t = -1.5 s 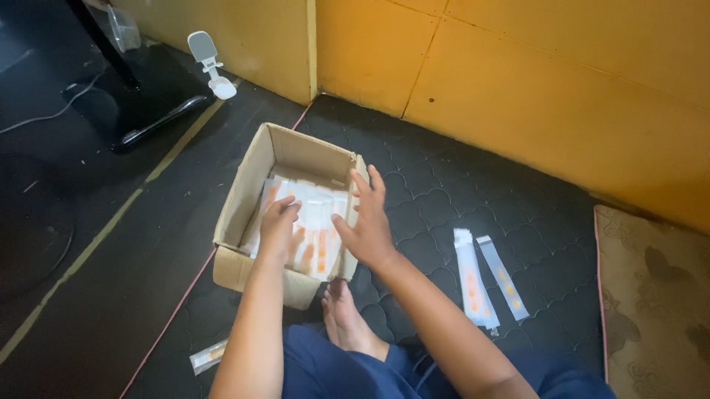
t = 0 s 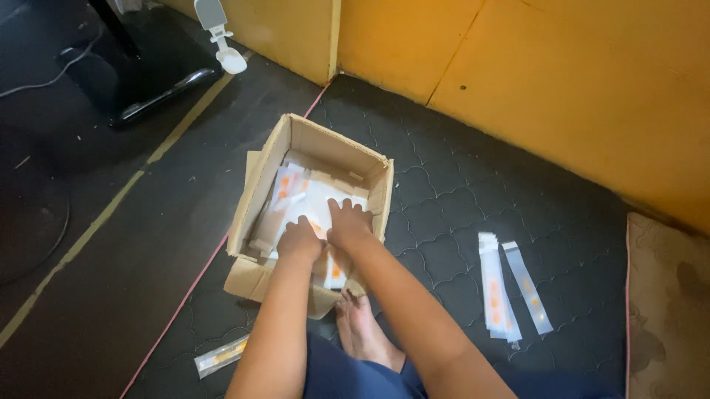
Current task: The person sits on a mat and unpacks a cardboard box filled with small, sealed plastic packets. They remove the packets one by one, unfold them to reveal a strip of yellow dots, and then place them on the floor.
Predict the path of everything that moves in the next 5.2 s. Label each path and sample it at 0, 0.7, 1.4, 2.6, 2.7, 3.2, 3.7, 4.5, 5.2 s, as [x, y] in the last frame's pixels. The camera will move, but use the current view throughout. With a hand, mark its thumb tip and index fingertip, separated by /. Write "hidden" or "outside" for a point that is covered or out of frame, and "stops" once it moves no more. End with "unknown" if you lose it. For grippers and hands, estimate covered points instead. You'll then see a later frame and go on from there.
left hand: [313, 237]/[304, 226] [310, 239]/[301, 230] [314, 235]/[307, 217] [318, 227]/[310, 207] [319, 229]/[310, 209] [316, 237]/[305, 219] [313, 232]/[303, 221] [313, 247]/[314, 232] [320, 228]/[315, 215]
right hand: [331, 230]/[331, 209] [328, 225]/[328, 208] [328, 227]/[327, 222] [325, 234]/[327, 220] [325, 235]/[327, 221] [326, 235]/[324, 204] [329, 237]/[322, 218] [335, 221]/[338, 185] [340, 193]/[348, 162]

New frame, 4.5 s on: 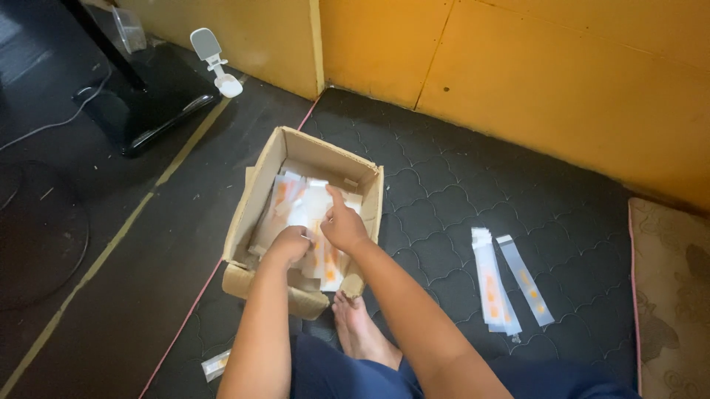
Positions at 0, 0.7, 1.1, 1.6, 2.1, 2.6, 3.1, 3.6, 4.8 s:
translucent plastic packet with yellow dots: [313, 225] [319, 215] [377, 195] [458, 290] [466, 296] [464, 297] [456, 302] [464, 292] [455, 291]
left hand: [307, 249]/[309, 236] [312, 231]/[309, 219] [356, 215]/[357, 205] [447, 302]/[449, 295] [455, 311]/[457, 309] [462, 311]/[461, 299] [462, 306]/[459, 298] [465, 290]/[467, 286] [463, 283]/[469, 281]
right hand: [326, 223]/[328, 190] [330, 196]/[335, 167] [393, 192]/[421, 159] [478, 268]/[482, 255] [490, 273]/[492, 260] [481, 270]/[483, 261] [479, 267]/[481, 261] [478, 263]/[481, 257] [470, 266]/[469, 279]

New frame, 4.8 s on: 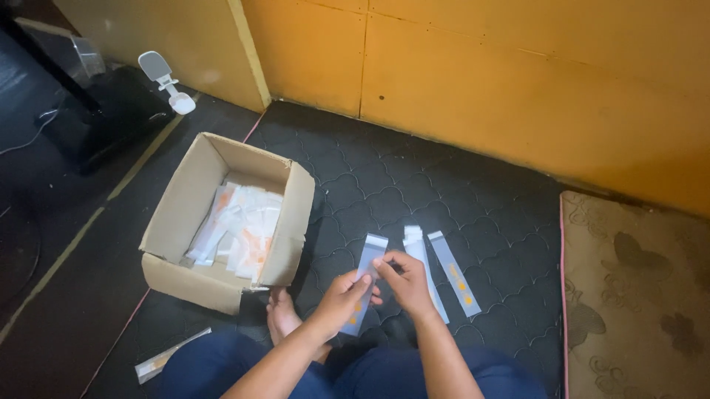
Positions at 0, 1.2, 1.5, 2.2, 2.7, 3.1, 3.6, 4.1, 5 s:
translucent plastic packet with yellow dots: [364, 285] [385, 279] [389, 276] [390, 271] [388, 268] [386, 264] [386, 263] [389, 269] [390, 270]
left hand: [369, 276]/[381, 275] [384, 307]/[394, 309] [388, 315]/[397, 316] [387, 320]/[396, 325] [385, 317]/[396, 323] [385, 315]/[393, 326] [386, 312]/[397, 318] [387, 319]/[396, 323] [387, 322]/[399, 325]
right hand: [376, 261]/[376, 273] [397, 249]/[394, 258] [402, 247]/[399, 259] [406, 247]/[397, 251] [376, 305]/[368, 297] [373, 299]/[367, 299] [379, 278]/[372, 270] [389, 262]/[380, 254] [390, 248]/[381, 242]

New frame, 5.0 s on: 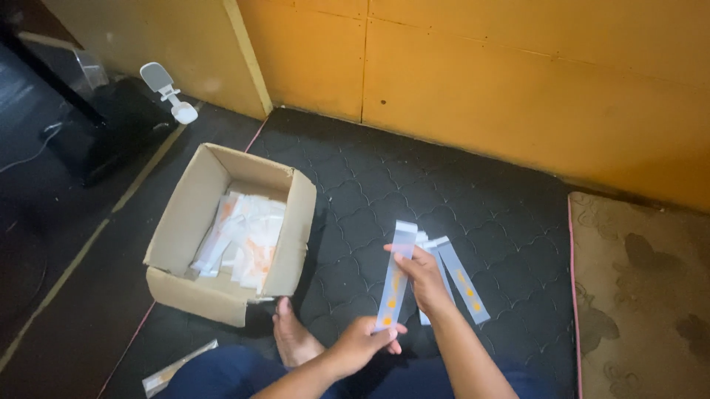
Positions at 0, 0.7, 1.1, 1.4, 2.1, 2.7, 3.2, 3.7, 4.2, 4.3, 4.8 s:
translucent plastic packet with yellow dots: [396, 277] [402, 277] [409, 269] [407, 267] [397, 268] [399, 275] [397, 278] [408, 287] [408, 286] [409, 283] [401, 277]
left hand: [394, 331]/[406, 333] [392, 325]/[393, 327] [377, 301]/[381, 301] [365, 287]/[371, 292] [346, 269]/[353, 266] [349, 272]/[351, 262] [348, 273]/[349, 261] [359, 280]/[359, 275] [361, 282]/[362, 280] [361, 282]/[362, 278] [350, 275]/[351, 268]
right hand: [395, 255]/[386, 249] [416, 248]/[401, 240] [435, 249]/[430, 242] [438, 255]/[432, 249] [428, 270]/[428, 260] [401, 278]/[397, 263] [398, 281]/[386, 261] [377, 282]/[374, 264] [382, 279]/[375, 259] [386, 276]/[377, 258] [405, 270]/[394, 256]

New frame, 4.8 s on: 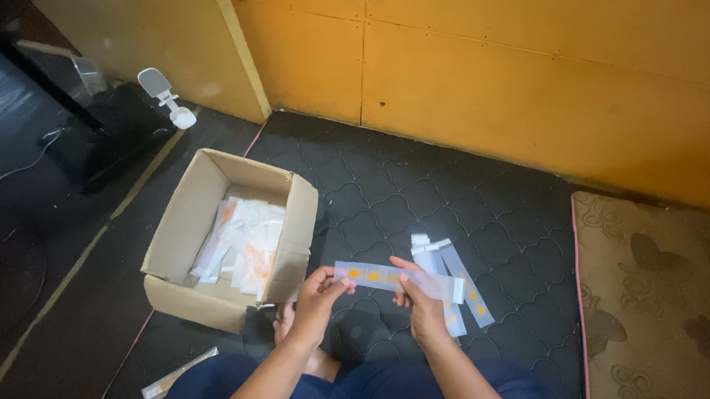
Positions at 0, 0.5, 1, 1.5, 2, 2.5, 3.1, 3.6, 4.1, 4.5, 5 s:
translucent plastic packet with yellow dots: [399, 280] [388, 273] [381, 268] [378, 271] [364, 285] [360, 287] [368, 278] [372, 272] [373, 263] [377, 265] [376, 258]
left hand: [347, 280]/[348, 273] [336, 273]/[338, 269] [324, 269]/[329, 264] [338, 274]/[343, 251] [360, 290]/[366, 261] [366, 289]/[379, 275] [345, 277]/[355, 262] [329, 264]/[332, 253] [324, 262]/[332, 260] [321, 264]/[334, 259] [320, 266]/[331, 254]
right hand: [403, 274]/[392, 260] [416, 271]/[405, 255] [422, 271]/[413, 254] [417, 272]/[408, 257] [403, 284]/[394, 271] [395, 288]/[386, 276] [407, 280]/[399, 263] [418, 281]/[408, 270] [424, 272]/[412, 263] [433, 274]/[422, 259] [427, 267]/[427, 259]

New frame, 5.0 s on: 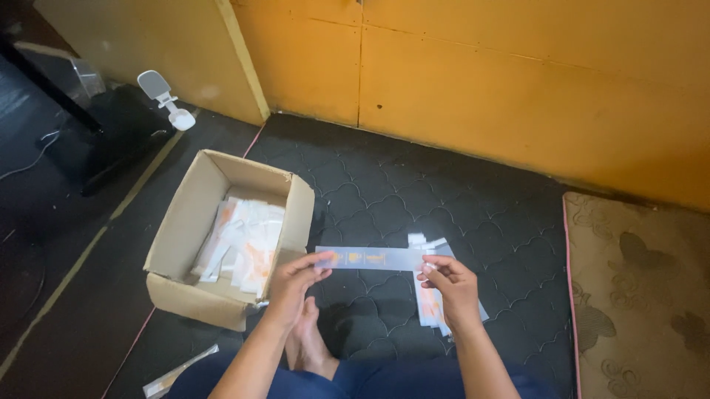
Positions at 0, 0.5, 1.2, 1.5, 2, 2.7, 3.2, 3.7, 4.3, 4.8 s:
translucent plastic packet with yellow dots: [375, 258] [371, 262] [371, 264] [370, 264] [365, 271] [367, 277] [362, 273] [366, 278] [370, 280] [360, 277]
left hand: [321, 266]/[331, 255] [331, 259]/[319, 240] [327, 256]/[329, 245] [325, 257]/[325, 242] [359, 278]/[359, 251] [371, 283]/[374, 257] [368, 278]/[372, 256] [372, 283]/[373, 255] [380, 288]/[381, 261] [380, 286]/[380, 266]
right hand: [424, 267]/[424, 259] [422, 273]/[424, 254] [423, 275]/[421, 268] [423, 274]/[420, 270] [415, 278]/[412, 276] [410, 281]/[408, 279] [413, 281]/[409, 276] [412, 282]/[409, 277] [409, 283]/[406, 279] [407, 285]/[405, 282]

